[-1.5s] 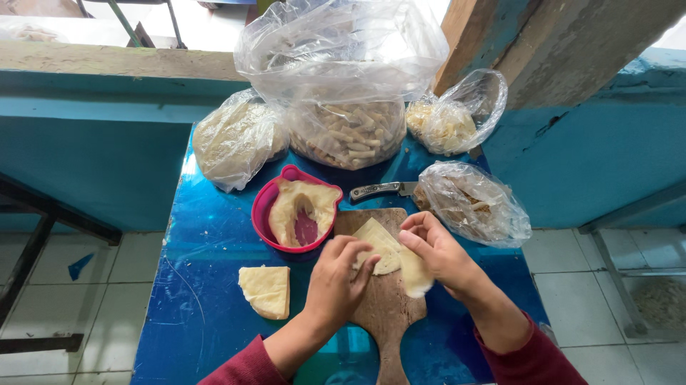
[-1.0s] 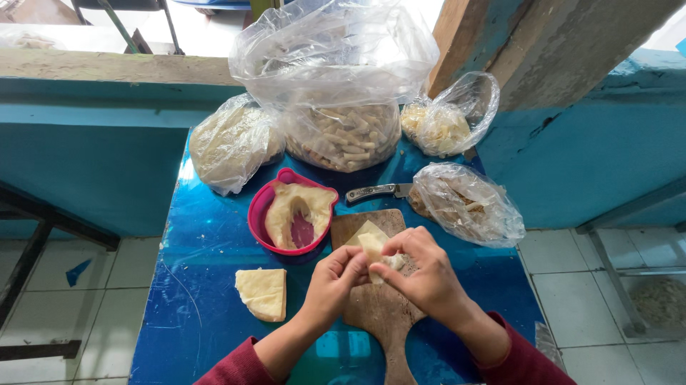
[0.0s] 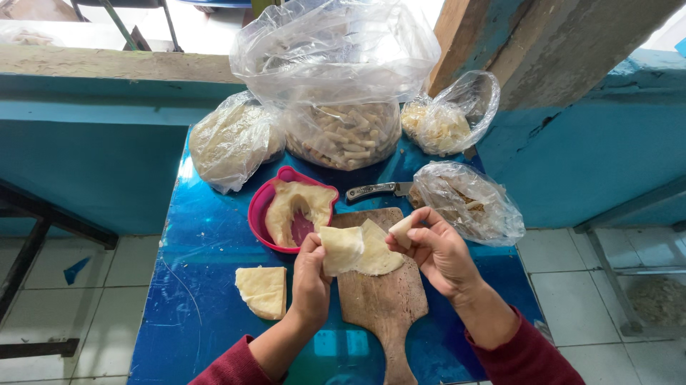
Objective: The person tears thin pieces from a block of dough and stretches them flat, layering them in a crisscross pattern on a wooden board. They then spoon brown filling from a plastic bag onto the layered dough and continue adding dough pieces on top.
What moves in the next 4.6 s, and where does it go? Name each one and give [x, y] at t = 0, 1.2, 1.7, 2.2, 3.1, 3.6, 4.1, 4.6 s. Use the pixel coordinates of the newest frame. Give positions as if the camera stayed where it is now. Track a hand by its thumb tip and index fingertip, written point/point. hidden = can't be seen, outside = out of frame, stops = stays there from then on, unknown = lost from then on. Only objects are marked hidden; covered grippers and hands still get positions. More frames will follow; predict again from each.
thin dough wrapper: [342, 249] [365, 252] [374, 256] [376, 274] [380, 257] [384, 275] [437, 319] [415, 300]
left hand: [322, 247]/[332, 242] [338, 245]/[349, 231] [360, 259]/[372, 243] [353, 253]/[368, 245] [362, 271]/[358, 230] [367, 274]/[358, 239] [346, 257]/[346, 235] [383, 286]/[373, 247]
right hand: [415, 229]/[411, 222] [379, 234]/[384, 212] [385, 250]/[379, 234] [395, 278]/[389, 271] [382, 286]/[386, 275] [379, 277]/[378, 266] [426, 290]/[428, 282] [385, 280]/[396, 276]

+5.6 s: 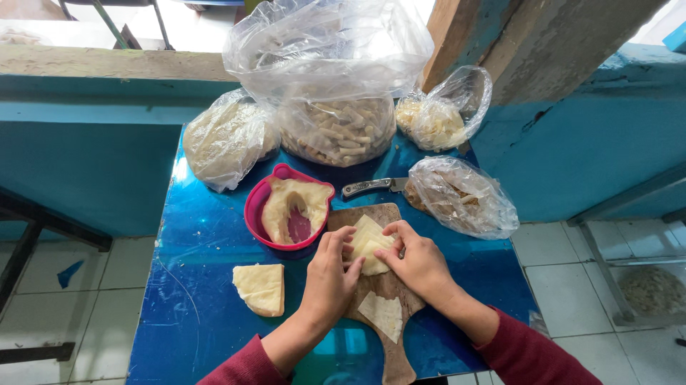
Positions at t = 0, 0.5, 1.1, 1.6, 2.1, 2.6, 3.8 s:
thin dough wrapper: [398, 282] [391, 276] [378, 267] [379, 263] [372, 258] [332, 246] [366, 259]
left hand: [362, 260]/[354, 229] [375, 259]/[383, 251] [373, 263]/[374, 264] [381, 272]/[376, 270] [341, 255]/[347, 252] [325, 239]/[316, 231] [369, 264]/[353, 230]
right hand: [377, 252]/[387, 233] [395, 269]/[385, 233] [384, 272]/[385, 262] [390, 270]/[386, 264] [439, 243]/[426, 235] [387, 261]/[388, 253] [383, 268]/[382, 255]

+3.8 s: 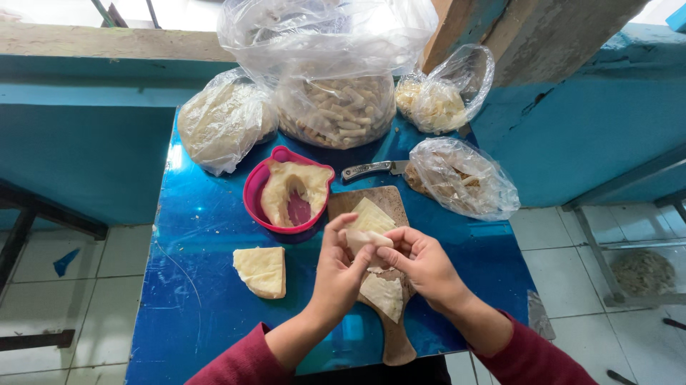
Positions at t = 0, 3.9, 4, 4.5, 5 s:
thin dough wrapper: [367, 242] [385, 304] [389, 311] [374, 272] [371, 263]
left hand: [370, 246]/[353, 213] [384, 309]/[373, 300] [385, 308]/[375, 292] [371, 276]/[363, 249] [361, 268]/[353, 244]
right hand: [383, 250]/[382, 238] outside/[590, 360] [469, 351]/[449, 273] [386, 266]/[388, 269] [381, 259]/[390, 256]

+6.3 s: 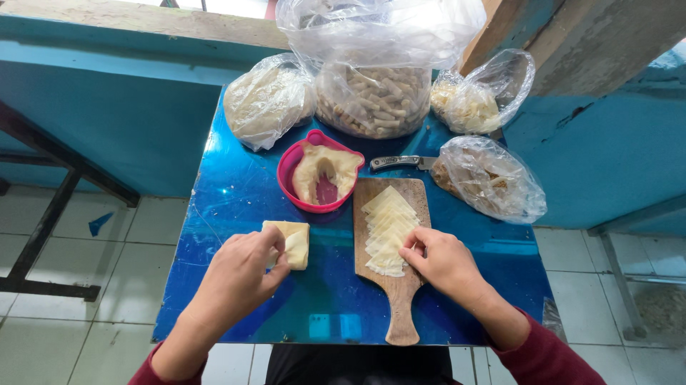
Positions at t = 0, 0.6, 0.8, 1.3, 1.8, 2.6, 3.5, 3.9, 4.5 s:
thin dough wrapper: [287, 244] [391, 251] [393, 252] [391, 253] [390, 254] [392, 260] [408, 257] [393, 244] [394, 255]
left hand: [286, 258]/[278, 247] [369, 251]/[366, 247] [376, 256]/[381, 246] [382, 258]/[374, 251] [381, 263]/[371, 255] [389, 265]/[385, 258] [398, 253]/[411, 252] [382, 237]/[387, 207] [384, 253]/[383, 215]
right hand: [402, 251]/[409, 249] [402, 254]/[400, 234] [402, 257]/[398, 230] [400, 249]/[402, 228] [400, 249]/[404, 232] [401, 265]/[398, 250] [428, 253]/[419, 239] [510, 86]/[511, 72] [401, 246]/[399, 239]

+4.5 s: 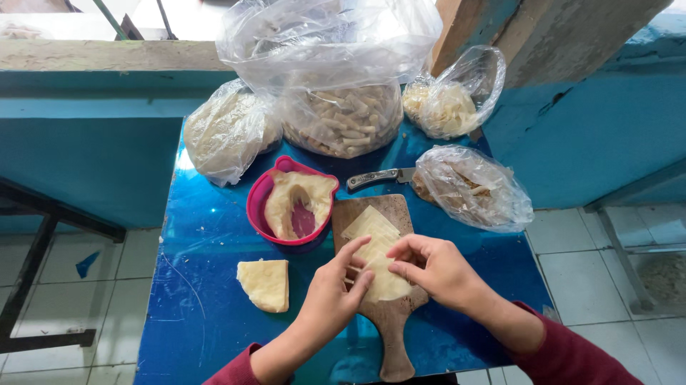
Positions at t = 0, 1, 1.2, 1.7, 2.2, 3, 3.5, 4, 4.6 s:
thin dough wrapper: [265, 283] [265, 283] [265, 283] [265, 283] [265, 283] [260, 291] [359, 288] [380, 284] [378, 289]
left hand: [372, 277]/[366, 236] [359, 278]/[353, 253] [358, 282]/[352, 251] [325, 267]/[325, 257] [257, 269]/[255, 268] [272, 309]/[261, 302] [352, 291]/[344, 266] [371, 288]/[363, 258] [310, 286]/[308, 275]
right hand: [389, 266]/[388, 257] [397, 268]/[404, 265] [397, 269]/[405, 268] [402, 269]/[411, 269] [398, 266]/[407, 262] [370, 294]/[373, 278] [373, 284]/[368, 280] [394, 278]/[395, 274] [405, 279]/[412, 267]

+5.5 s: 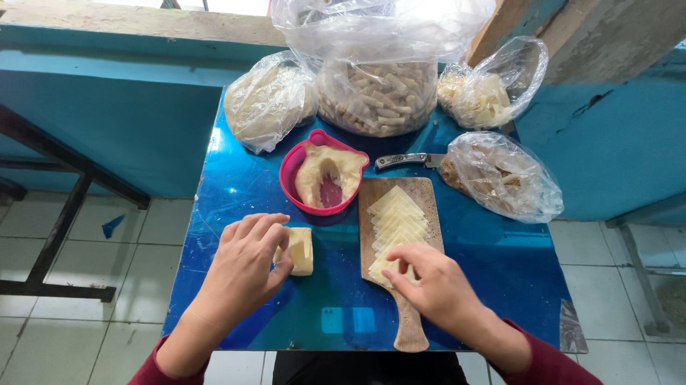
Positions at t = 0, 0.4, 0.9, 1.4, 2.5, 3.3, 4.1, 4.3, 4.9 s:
thin dough wrapper: [292, 249] [294, 249] [359, 252] [402, 275] [397, 273] [396, 267] [382, 293] [379, 286] [412, 288]
left hand: [288, 253]/[282, 241] [295, 246]/[286, 240] [350, 267]/[343, 254] [389, 273]/[380, 242] [392, 280]/[376, 245] [376, 261]/[370, 240] [366, 259]/[361, 243] [364, 253]/[357, 239] [386, 278]/[375, 252]
right hand: [386, 274]/[390, 258] [341, 277]/[345, 263] [367, 262]/[364, 262] [400, 278]/[410, 269] [400, 281]/[401, 275] [417, 286]/[416, 283] [398, 295]/[397, 276] [391, 309]/[395, 293] [422, 288]/[413, 288]

